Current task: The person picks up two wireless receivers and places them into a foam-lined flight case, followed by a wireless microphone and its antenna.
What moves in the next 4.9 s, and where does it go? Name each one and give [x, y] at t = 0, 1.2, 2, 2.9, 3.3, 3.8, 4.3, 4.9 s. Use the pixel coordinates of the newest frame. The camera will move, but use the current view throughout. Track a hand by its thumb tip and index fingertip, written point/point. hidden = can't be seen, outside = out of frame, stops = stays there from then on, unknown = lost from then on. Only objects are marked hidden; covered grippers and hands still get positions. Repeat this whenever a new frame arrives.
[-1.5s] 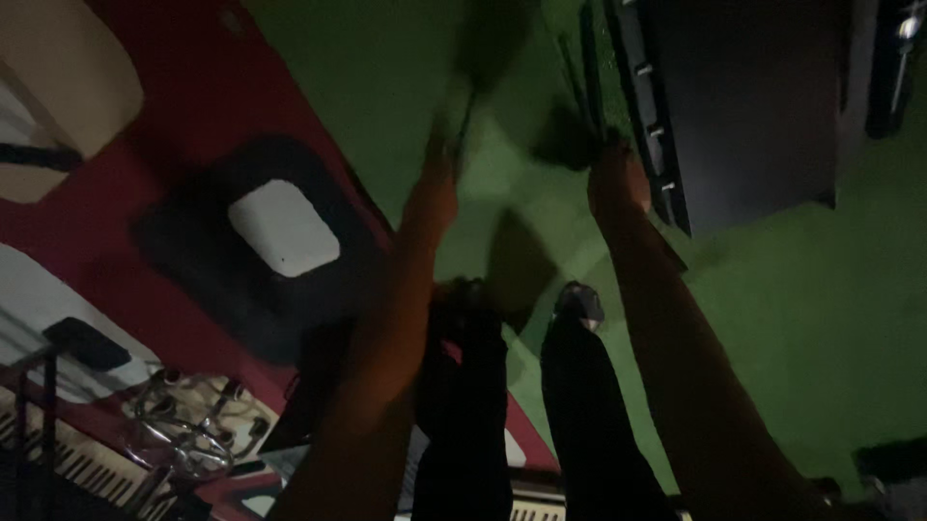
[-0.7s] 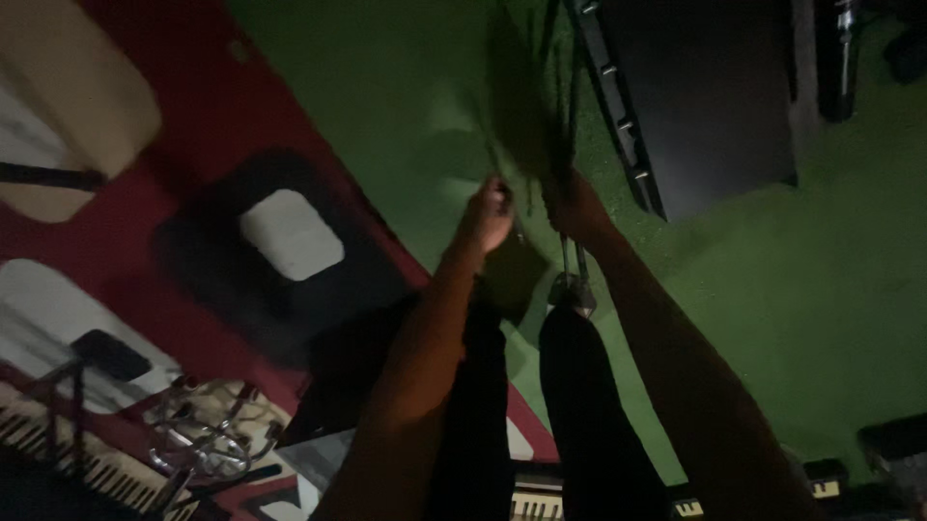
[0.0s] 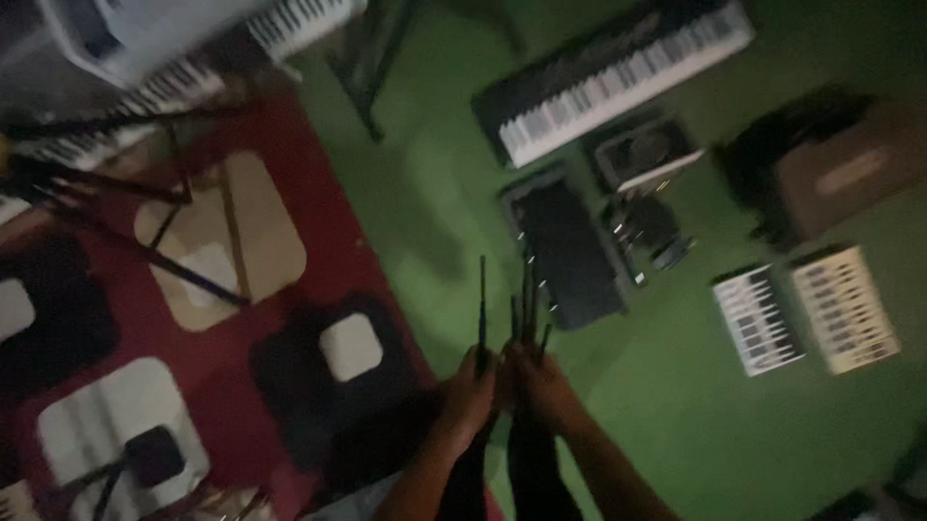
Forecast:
bundle of black rod antennas: [524, 336] outside outside outside outside outside outside outside
left hand: [488, 357]/[490, 352] outside outside outside outside outside outside outside
right hand: [513, 346]/[505, 362] outside outside outside outside outside outside outside

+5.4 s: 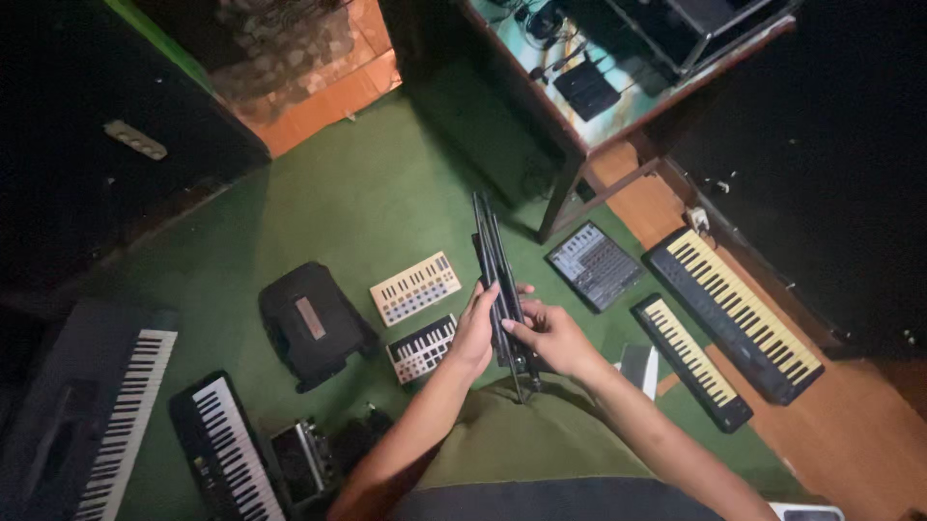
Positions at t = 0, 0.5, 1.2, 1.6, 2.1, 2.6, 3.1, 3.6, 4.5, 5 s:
bundle of black rod antennas: [501, 292] [548, 222] [473, 96] [424, 53] [395, 23] outside outside outside outside outside
left hand: [492, 285]/[508, 281] [539, 220]/[554, 209] [477, 102]/[491, 97] [425, 61]/[441, 56] [395, 22]/[408, 17] outside outside outside outside outside
right hand: [507, 325]/[501, 320] [559, 257]/[550, 256] [487, 133]/[483, 149] [440, 94]/[438, 112] [417, 66]/[418, 74] [412, 1]/[407, 11] outside outside outside outside

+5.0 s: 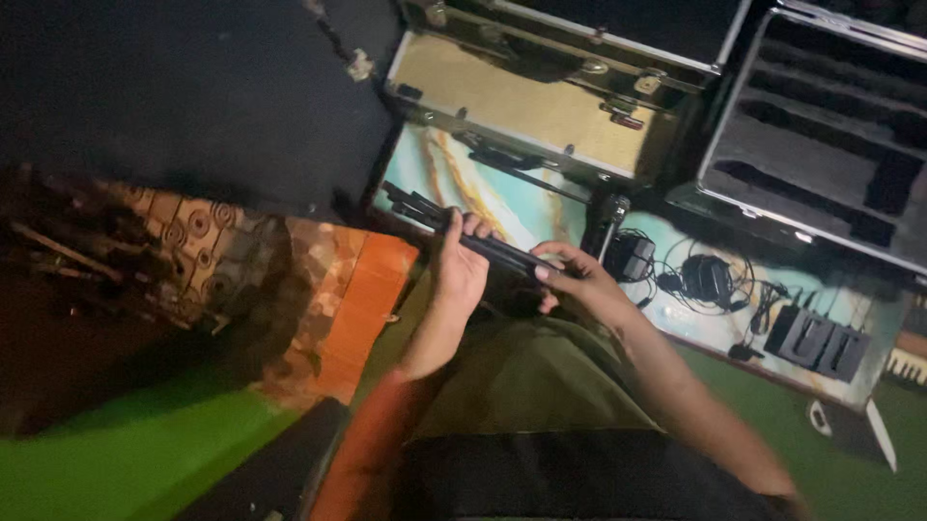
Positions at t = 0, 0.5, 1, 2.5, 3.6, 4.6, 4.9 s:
bundle of black rod antennas: [471, 237] [531, 195] [530, 189] [522, 187] [539, 198] stops
left hand: [453, 214]/[461, 219] [524, 162]/[533, 168] [516, 151]/[518, 151] [466, 157]/[465, 150] [506, 155]/[516, 112] [640, 236]/[684, 211] [632, 321]/[685, 316]
right hand: [541, 272]/[535, 254] [617, 226]/[609, 221] [621, 219]/[602, 231] [581, 225]/[587, 221] [602, 213]/[631, 181] [657, 419]/[710, 430] [594, 498]/outside

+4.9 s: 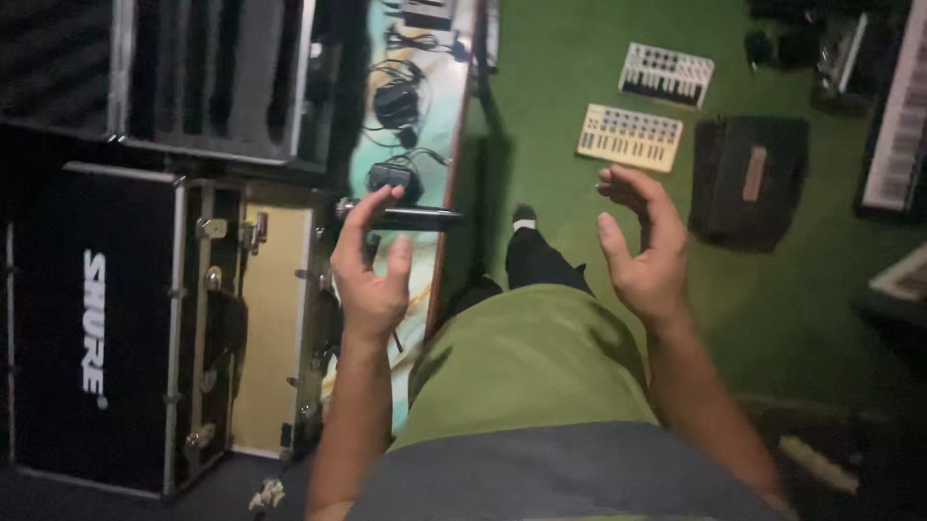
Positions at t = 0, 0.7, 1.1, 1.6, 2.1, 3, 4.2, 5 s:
left hand: [403, 239]/[384, 191] [650, 151]/[658, 84] [755, 124]/[764, 52] [728, 38]/outside outside outside outside outside
right hand: [603, 220]/[618, 172] [837, 219]/[875, 180] outside [904, 101]/outside outside outside outside outside

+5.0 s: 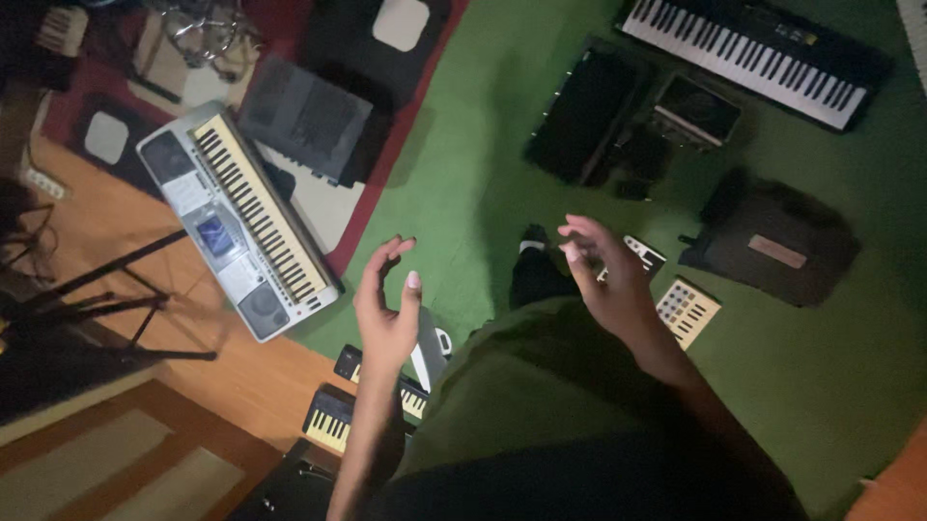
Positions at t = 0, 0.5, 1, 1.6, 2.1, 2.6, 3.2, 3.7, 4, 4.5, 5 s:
left hand: [413, 275]/[395, 241] [488, 110]/[481, 67] [560, 4]/outside [578, 18]/outside [669, 38]/outside [622, 101]/[626, 82] [586, 142]/[590, 128] [574, 179]/[579, 168] [587, 162]/[589, 156] [600, 151]/[603, 134] [587, 169]/[598, 152]
right hand: [566, 251]/[569, 220] [660, 130]/[673, 96] [706, 137]/[730, 121] [699, 158]/[722, 142] [778, 142]/[795, 125] [678, 160]/[687, 147] [636, 172]/[645, 162] [613, 177]/[617, 174] [604, 177]/[613, 173] [602, 171]/[611, 172] [604, 159]/[616, 167]

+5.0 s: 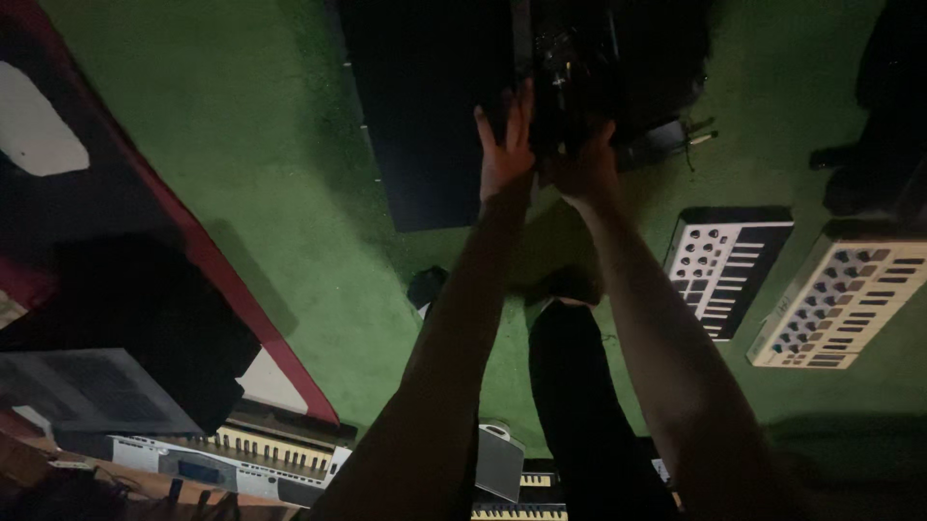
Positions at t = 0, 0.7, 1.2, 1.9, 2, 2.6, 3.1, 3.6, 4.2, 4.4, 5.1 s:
black wireless microphone: [565, 90] [593, 152] [699, 460] hidden hidden hidden hidden hidden hidden hidden outside
small metal connector: hidden [517, 175] outside hidden hidden hidden hidden hidden hidden hidden hidden
left hand: [524, 150]/[525, 103] [506, 197]/[512, 175] outside unknown
right hand: [544, 138]/[585, 117] [577, 215]/[596, 190] outside/[690, 507] unknown

